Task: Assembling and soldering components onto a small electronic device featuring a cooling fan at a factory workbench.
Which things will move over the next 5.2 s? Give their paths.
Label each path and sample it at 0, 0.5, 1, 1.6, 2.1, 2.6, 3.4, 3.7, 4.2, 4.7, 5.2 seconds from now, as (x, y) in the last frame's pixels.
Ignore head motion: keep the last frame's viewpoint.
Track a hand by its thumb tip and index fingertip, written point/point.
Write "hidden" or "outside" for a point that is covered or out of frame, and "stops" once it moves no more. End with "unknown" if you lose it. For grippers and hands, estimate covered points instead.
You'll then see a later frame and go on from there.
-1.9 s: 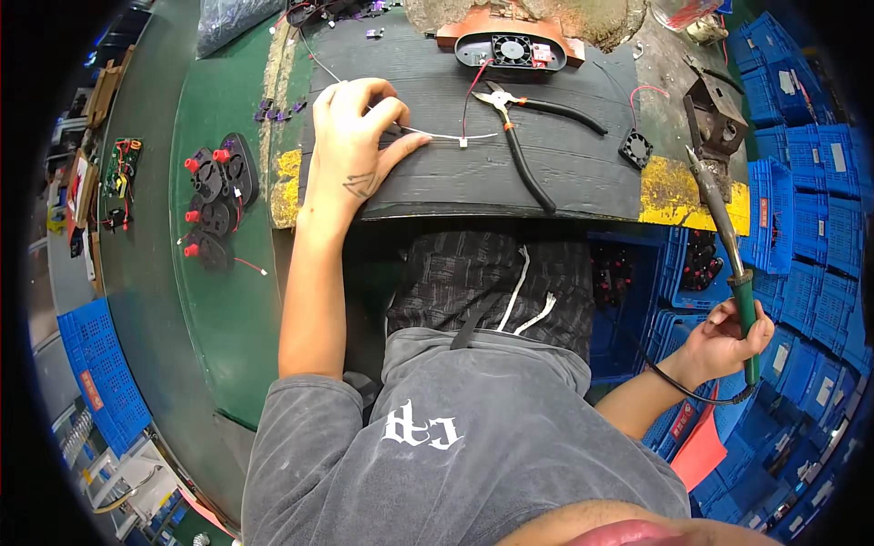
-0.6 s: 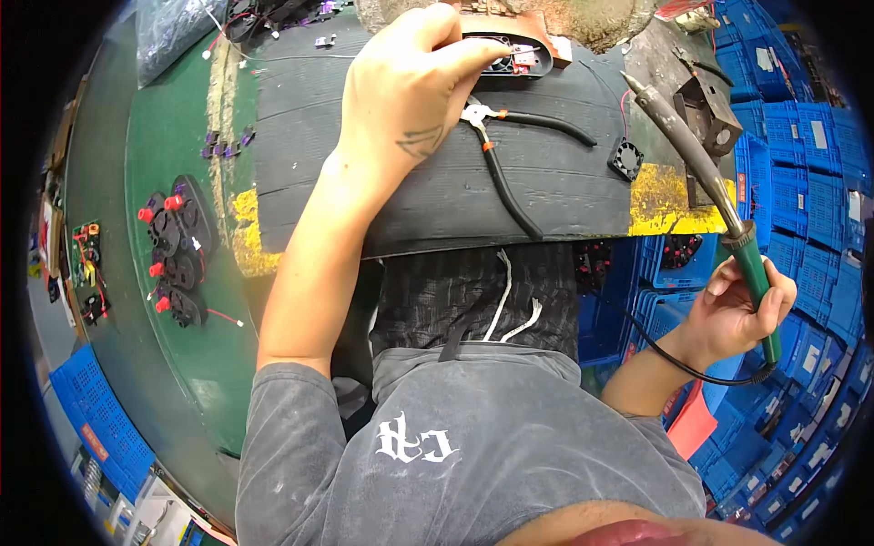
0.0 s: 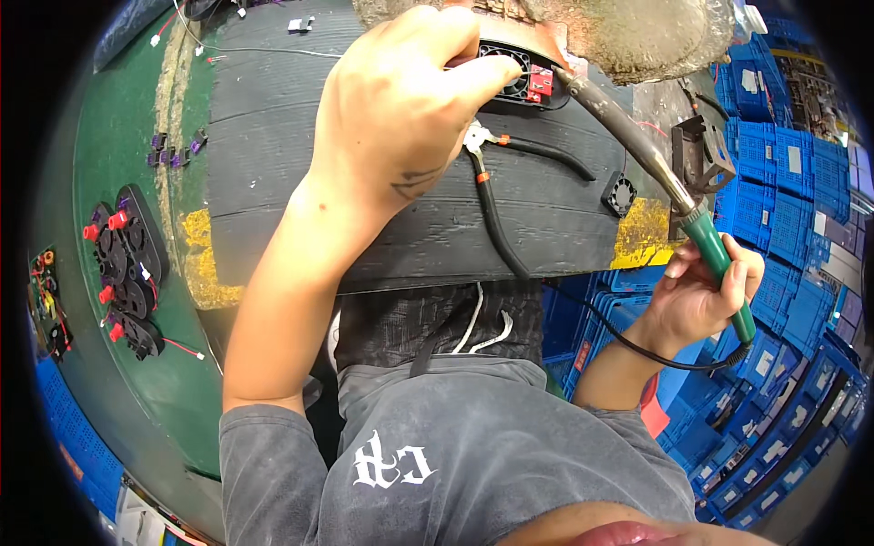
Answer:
green-handled soldering iron: (683, 202) (676, 198) (672, 204) (674, 204) (683, 207) (676, 204) (693, 216) (681, 216) (676, 214) stops
thin silver solder wire: (335, 56) (337, 57) (341, 59) (339, 62) (340, 63) (351, 64) (346, 67) (347, 74) (352, 75) (355, 72) (347, 71)
left hand: (508, 81)/(540, 66) (517, 64)/(546, 63) (490, 80)/(523, 55) (490, 80)/(523, 55) (493, 82)/(525, 53) (512, 74)/(540, 61) (504, 84)/(536, 61) (539, 83)/(557, 81) (544, 79)/(556, 74) (504, 89)/(520, 72) (517, 65)/(530, 46)
right hand: (747, 268)/(728, 239) (741, 262)/(724, 235) (736, 267)/(718, 241) (737, 269)/(719, 242) (742, 276)/(725, 248) (740, 272)/(722, 243) (751, 290)/(735, 261) (742, 288)/(726, 261) (739, 281)/(721, 254) stops

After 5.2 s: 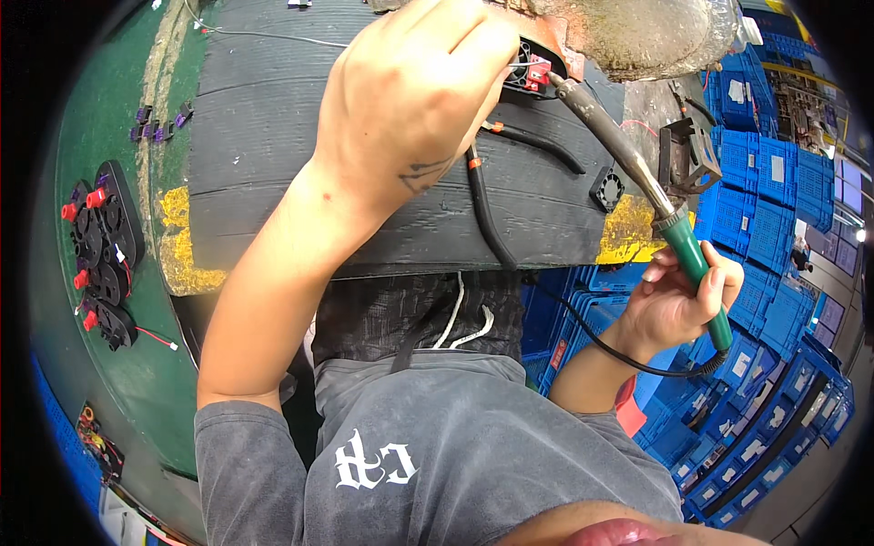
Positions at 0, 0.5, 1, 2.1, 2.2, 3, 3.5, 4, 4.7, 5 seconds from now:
thin silver solder wire: (341, 45) (341, 45) hidden (334, 41) (333, 41) (353, 43) (336, 49) (360, 48) stops
left hand: (514, 50)/(531, 32) (545, 56)/(550, 46) unknown

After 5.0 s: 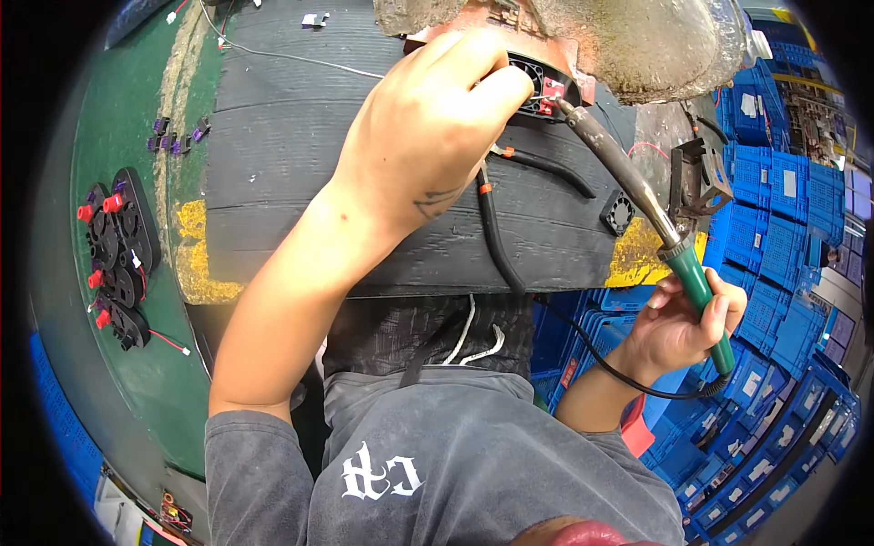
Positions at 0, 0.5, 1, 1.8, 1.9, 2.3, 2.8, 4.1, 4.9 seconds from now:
green-handled soldering iron: (666, 232) (666, 238) (669, 235) (681, 233) (672, 227) (671, 225) (670, 225) (690, 303) (677, 289)
thin silver solder wire: (376, 76) (375, 75) (374, 74) (381, 74) (360, 84) (373, 82) (391, 80) (256, 170) (256, 170)
black oval fan assembly: (526, 85) (526, 85) (526, 85) (526, 85) (526, 85) (526, 85) (526, 85) (522, 76) (170, 26)
right hand: (730, 302)/(711, 276) (728, 307)/(711, 281) (733, 303)/(715, 276) (740, 303)/(721, 275) (736, 296)/(718, 271) (736, 295)/(716, 266) (733, 295)/(715, 266) (709, 360)/(699, 336) (693, 339)/(685, 320)

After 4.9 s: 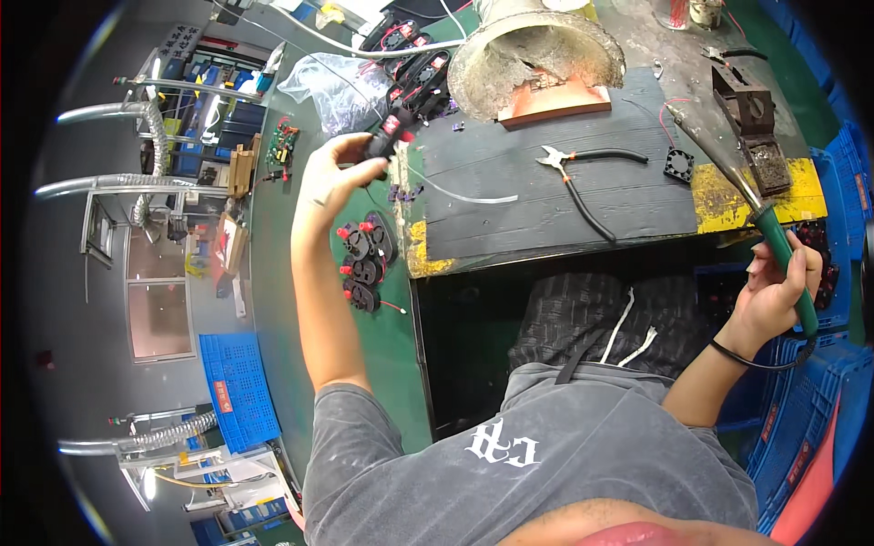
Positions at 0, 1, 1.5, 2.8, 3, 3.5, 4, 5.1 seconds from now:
green-handled soldering iron: (754, 201) (744, 206) (767, 200) (775, 284) (780, 286) (771, 242) (777, 227) (747, 213)
thin silver solder wire: (440, 188) (440, 188) (440, 188) (440, 188) (440, 188) (440, 188) (440, 188) (483, 148)
black oval fan assembly: (388, 136) (392, 53) hidden hidden hidden hidden hidden hidden
black oval fan assembly: (378, 238) (378, 238) (378, 238) (375, 204) (341, 194) (531, 139) (556, 115) (558, 110)
left hand: (384, 163)/(376, 139) (411, 64)/(389, 51) (351, 178)/(347, 156) (375, 213)/(371, 197) (322, 203)/(337, 192) (474, 133)/(507, 142) (516, 111)/(540, 124) (475, 157)/(482, 143)
right hand: (802, 251)/(785, 233) (794, 258)/(777, 237) (811, 259)/(794, 234) (809, 367)/(801, 332) (812, 366)/(802, 334) (814, 317)/(800, 288) (816, 292)/(801, 267) (801, 284)/(779, 246)

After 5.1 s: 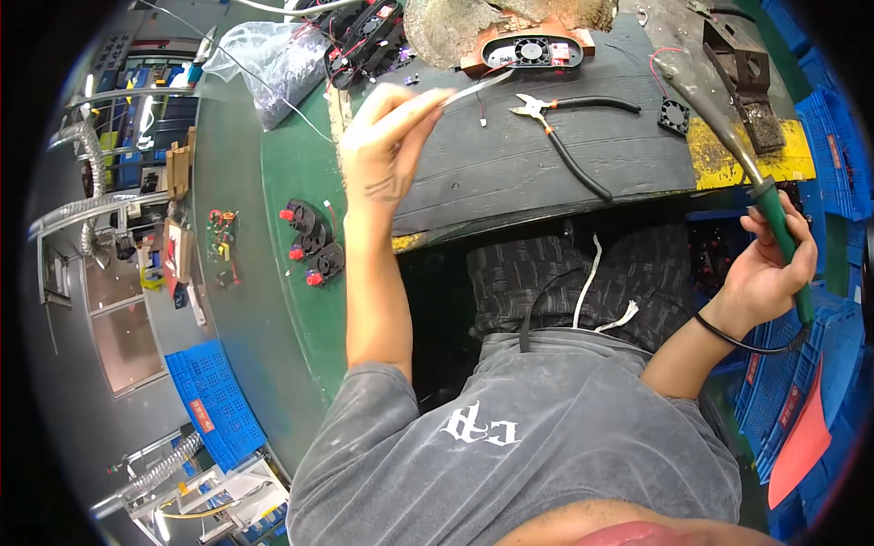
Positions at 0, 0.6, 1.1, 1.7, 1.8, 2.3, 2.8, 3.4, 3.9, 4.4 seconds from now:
green-handled soldering iron: (752, 172) (738, 149) (705, 125) (683, 116) (681, 113) (679, 111) (680, 112) (682, 112) stops
thin silver solder wire: (451, 98) (409, 81) (418, 82) stops
left hand: (438, 112)/(447, 94) (510, 66)/(523, 50) (508, 78)/(523, 57) (509, 74)/(524, 55) stops
right hand: (809, 249)/(786, 208) (808, 228)/(777, 181) (783, 181)/(745, 144) (760, 158)/(722, 129) stops

